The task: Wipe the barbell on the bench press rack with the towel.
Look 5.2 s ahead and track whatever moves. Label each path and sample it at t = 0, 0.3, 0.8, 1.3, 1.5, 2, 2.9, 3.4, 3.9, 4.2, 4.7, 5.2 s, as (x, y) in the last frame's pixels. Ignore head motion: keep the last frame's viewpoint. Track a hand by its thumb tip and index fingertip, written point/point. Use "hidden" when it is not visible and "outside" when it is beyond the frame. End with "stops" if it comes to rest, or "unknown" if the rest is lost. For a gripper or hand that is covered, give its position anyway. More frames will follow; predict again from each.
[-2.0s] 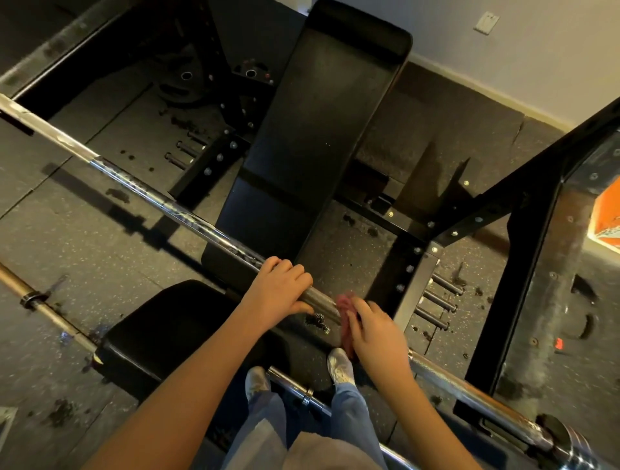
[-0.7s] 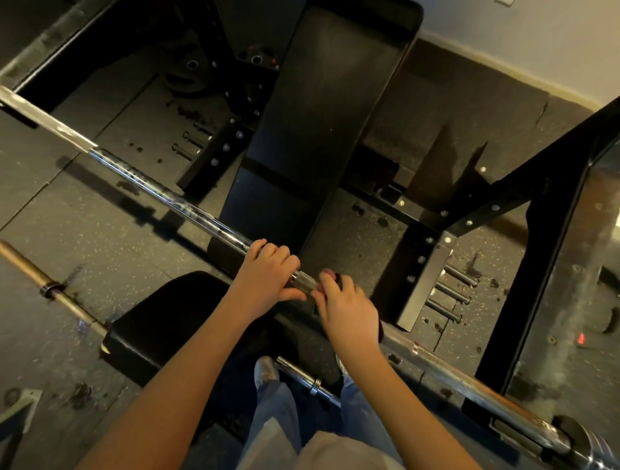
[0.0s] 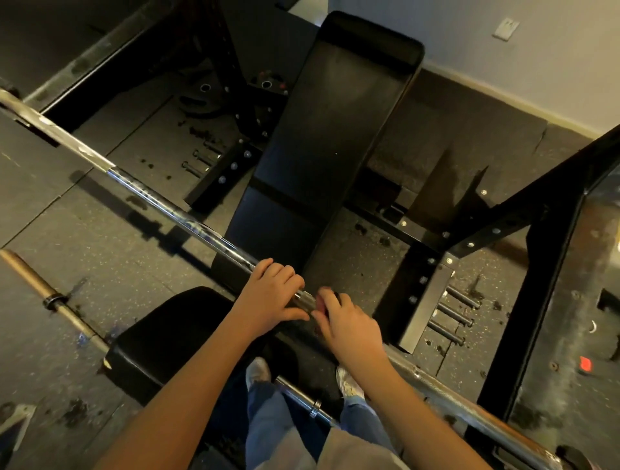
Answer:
pink and grey towel: (323, 298) (331, 306) (289, 277) (260, 263) (240, 251) (209, 227) (225, 243) (202, 231) (194, 227) (206, 232) (196, 227) (176, 213)
long straight steel barbell: (217, 241) (205, 235) (211, 240) (217, 246) (207, 236) (209, 235) (211, 235) (213, 235) (215, 235) (212, 237) (216, 237) (219, 244)
left hand: (309, 311)/(303, 289) (267, 296)/(275, 267) (234, 288)/(236, 256) (195, 267)/(199, 241) (165, 238)/(156, 205) (171, 218)/(170, 189) (173, 219)/(170, 193) (173, 218)/(169, 189) (172, 217)/(167, 185) (172, 216)/(168, 184) (160, 209)/(157, 176) (154, 206)/(159, 179)
right hand: (313, 308)/(321, 284) (318, 312)/(330, 290) (274, 289)/(287, 261) (244, 275)/(260, 247) (224, 261)/(239, 237) (192, 239)/(209, 218) (215, 250)/(230, 221) (194, 239)/(206, 215) (186, 233)/(202, 200) (198, 240)/(215, 225) (182, 230)/(208, 227) (163, 217)/(187, 215)

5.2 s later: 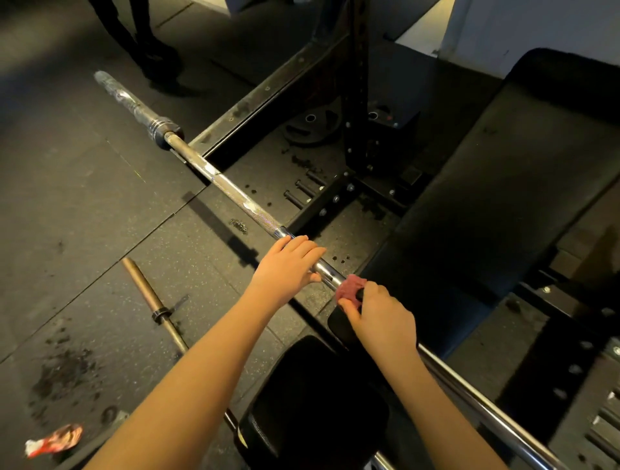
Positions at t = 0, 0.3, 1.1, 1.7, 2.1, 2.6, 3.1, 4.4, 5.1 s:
pink and grey towel: (351, 290) (371, 306) (376, 304) (327, 265) (331, 266) (327, 267) (341, 280) (275, 220) (285, 227)
long straight steel barbell: (399, 334) (404, 339) (391, 331) (381, 320) (391, 329) (381, 325) (381, 318) (376, 314) (372, 305)
left hand: (322, 274)/(327, 242) (318, 280)/(322, 252) (313, 263)/(320, 255) (314, 262)/(318, 255) (313, 262)/(326, 242) (304, 254)/(304, 242) (296, 269)/(293, 251) (244, 202)/(245, 191) (247, 200)/(247, 196)
right hand: (339, 295)/(360, 292) (359, 313)/(379, 311) (375, 305)/(385, 300) (333, 260)/(326, 260) (331, 266)/(335, 260) (330, 263)/(329, 267) (347, 272)/(358, 270) (272, 224)/(274, 222) (286, 225)/(292, 232)

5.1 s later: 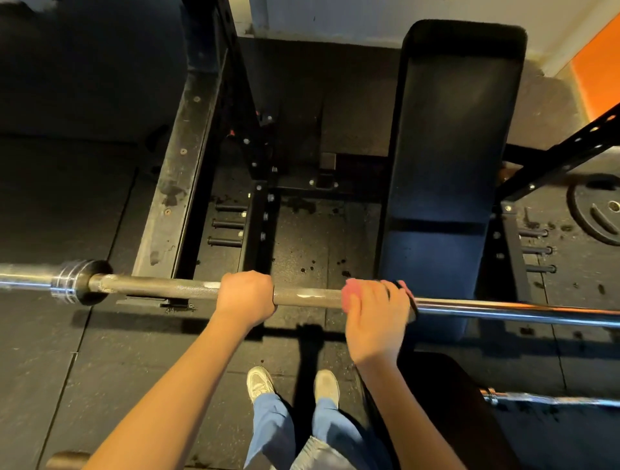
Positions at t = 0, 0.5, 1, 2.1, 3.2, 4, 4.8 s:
pink and grey towel: (350, 295) (328, 298) (329, 300) (306, 300) (273, 301) (287, 299) (270, 294)
long straight steel barbell: (509, 312) (494, 316) (498, 319) (470, 316) (449, 315) stops
left hand: (271, 293)/(263, 288) (256, 318)/(258, 309) (274, 299)/(273, 284) (275, 295)/(282, 273) (182, 281)/(182, 293) (178, 275)/(183, 286) (181, 284)/(184, 287)
right hand: (360, 293)/(351, 293) (332, 305)/(329, 287) (335, 308)/(330, 290) (307, 274)/(310, 279) (273, 296)/(276, 304) (286, 265)/(286, 274) (282, 277)/(279, 266)

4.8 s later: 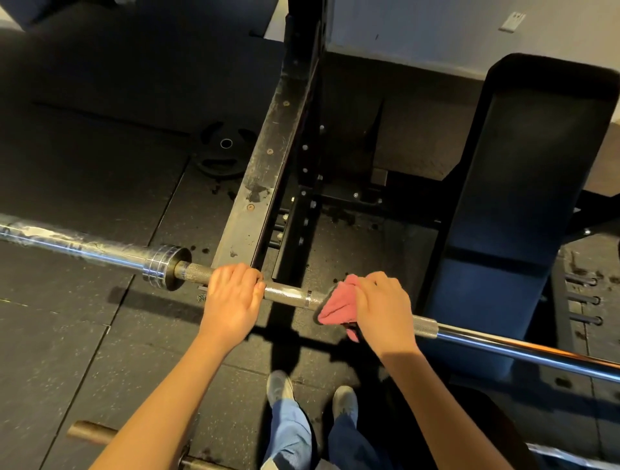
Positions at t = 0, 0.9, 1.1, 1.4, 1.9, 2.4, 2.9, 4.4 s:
pink and grey towel: (342, 303) (337, 306) (320, 303) (378, 316) (382, 320) (360, 313) (345, 305) (357, 308)
long straight steel barbell: (544, 356) (530, 352) (530, 350) (536, 354) (547, 356) (549, 362) (556, 362) (563, 363)
right hand: (358, 288)/(353, 277) (326, 309)/(333, 297) (311, 300)/(318, 291) (371, 321)/(372, 300) (373, 322)/(382, 321) (363, 316)/(361, 326) (340, 321)/(343, 325) (359, 313)/(354, 317)

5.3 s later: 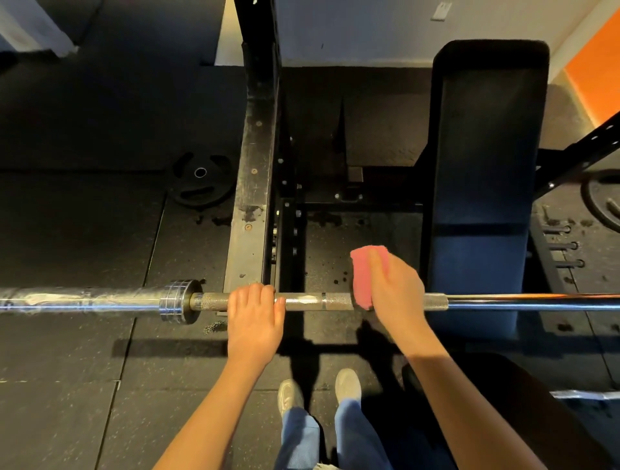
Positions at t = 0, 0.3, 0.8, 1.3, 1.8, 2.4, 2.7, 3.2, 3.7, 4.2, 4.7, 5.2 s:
pink and grey towel: (366, 275) (368, 260) (336, 288) (321, 285) (323, 284) (325, 286) (327, 298) (328, 289) (312, 297) (313, 293) (311, 289) (296, 283)
long straight steel barbell: (557, 302) (558, 302) (550, 301) (544, 299) (539, 300) (535, 299) (538, 295) (545, 302) (542, 299) (523, 293) (517, 291) (516, 287)
left hand: (277, 296)/(271, 301) (278, 296)/(271, 300) (277, 296)/(271, 299) (278, 296)/(271, 299) (278, 299)/(270, 300) (278, 300)/(271, 300) (277, 293)/(271, 298) (279, 300)/(270, 302) (259, 266)/(246, 254) (259, 267)/(247, 253) (258, 264)/(246, 250) (254, 261)/(246, 247)
right hand: (368, 259)/(367, 266) (390, 239)/(385, 246) (330, 284)/(340, 284) (321, 277)/(330, 295) (320, 275)/(329, 289) (320, 297)/(318, 299) (329, 268)/(330, 279) (329, 257)/(323, 263) (308, 298)/(306, 290) (310, 301)/(312, 297) (304, 293)/(306, 290) (297, 294)/(299, 285)

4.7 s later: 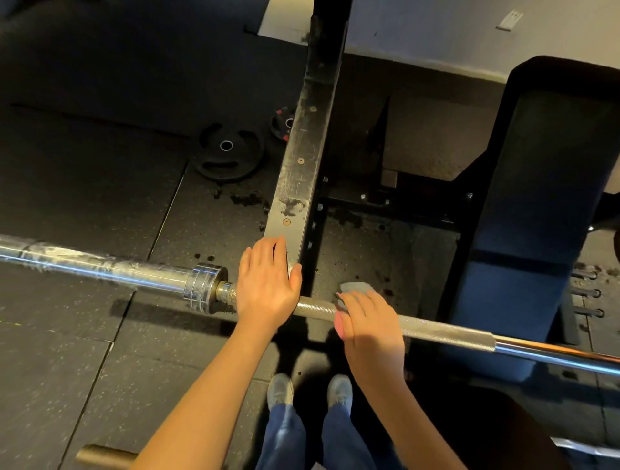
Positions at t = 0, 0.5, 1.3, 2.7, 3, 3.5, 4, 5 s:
pink and grey towel: (347, 303) (330, 293) (316, 261) (374, 280) (379, 273) (370, 273) (368, 260) (366, 244)
long straight steel barbell: (601, 362) (600, 357) (591, 319) (599, 323) (607, 325) (605, 320) (596, 306) (565, 274)
left hand: (294, 265)/(281, 246) (290, 260)/(281, 243) (293, 222)/(286, 224) (283, 242)/(286, 244) (289, 237)/(289, 231) (287, 229)/(288, 230) (292, 218)/(291, 226) (288, 202)/(291, 208)
right hand: (340, 307)/(339, 303) (330, 305)/(333, 295) (315, 266)/(315, 264) (376, 280)/(376, 294) (370, 288)/(367, 287) (383, 286)/(382, 291) (380, 255)/(374, 275) (375, 250)/(372, 259)

